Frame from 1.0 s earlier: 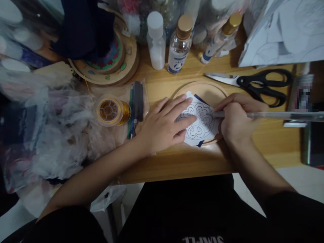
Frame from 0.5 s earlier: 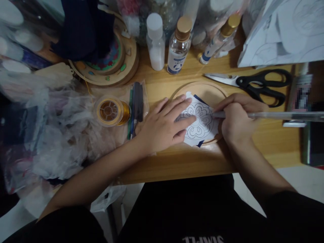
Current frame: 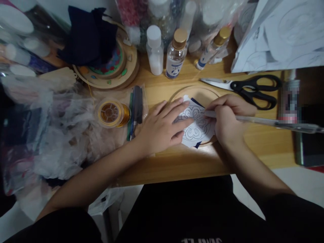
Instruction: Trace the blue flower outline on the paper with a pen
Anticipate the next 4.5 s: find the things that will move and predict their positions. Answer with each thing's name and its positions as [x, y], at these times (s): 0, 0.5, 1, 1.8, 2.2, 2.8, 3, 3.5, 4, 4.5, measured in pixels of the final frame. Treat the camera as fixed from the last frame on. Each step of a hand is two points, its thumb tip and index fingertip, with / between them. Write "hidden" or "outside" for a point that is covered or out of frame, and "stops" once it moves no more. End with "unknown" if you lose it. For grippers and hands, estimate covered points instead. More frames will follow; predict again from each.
clear pen with a frosted grip: [254, 120] [246, 118] stops
right hand: [216, 109]/[207, 112] [209, 111]/[203, 117] [209, 110]/[203, 115] [208, 109]/[202, 115] [210, 110]/[202, 114] stops

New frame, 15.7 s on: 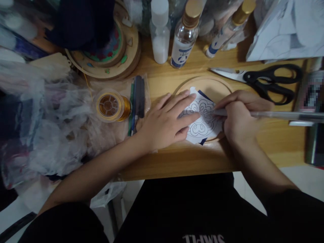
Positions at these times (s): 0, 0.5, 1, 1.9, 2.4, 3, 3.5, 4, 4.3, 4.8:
clear pen with a frosted grip: [268, 114] [265, 115] [265, 115] [267, 115] [267, 115] [271, 115] [270, 108] [263, 106] stops
right hand: [227, 106]/[216, 109] [224, 108]/[212, 112] [224, 108]/[214, 112] [225, 107]/[216, 111] [225, 107]/[215, 110] [227, 106]/[217, 109] [226, 98]/[221, 99] [222, 96]/[216, 98] stops

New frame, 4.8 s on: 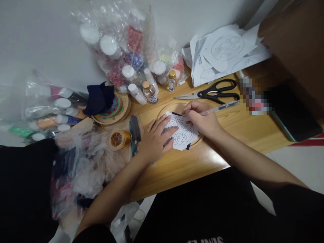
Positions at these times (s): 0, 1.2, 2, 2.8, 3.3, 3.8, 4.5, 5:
clear pen with a frosted grip: [212, 111] [242, 124] [228, 128] [226, 127] [225, 127] [227, 126] [218, 127] [218, 127]
right hand: [186, 113]/[184, 115] [215, 107]/[209, 114] [203, 118]/[197, 119] [200, 121]/[193, 121] [200, 120]/[193, 120] [202, 119]/[194, 120] [191, 123]/[187, 126] [193, 123]/[186, 126]

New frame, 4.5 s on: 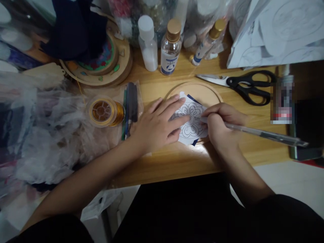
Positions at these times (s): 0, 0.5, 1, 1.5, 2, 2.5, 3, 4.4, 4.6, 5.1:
clear pen with a frosted grip: [246, 130] [248, 131] [249, 131] [250, 130] [253, 130] [253, 130] [260, 132] [293, 138] [283, 136] [263, 144]
right hand: [207, 115]/[201, 118] [210, 115]/[202, 117] [211, 115]/[203, 116] [212, 115]/[204, 115] [215, 114]/[206, 115] [214, 114]/[206, 115] [221, 115]/[212, 113] [310, 114]/[258, 114] [287, 111]/[245, 115] [220, 119]/[215, 117]

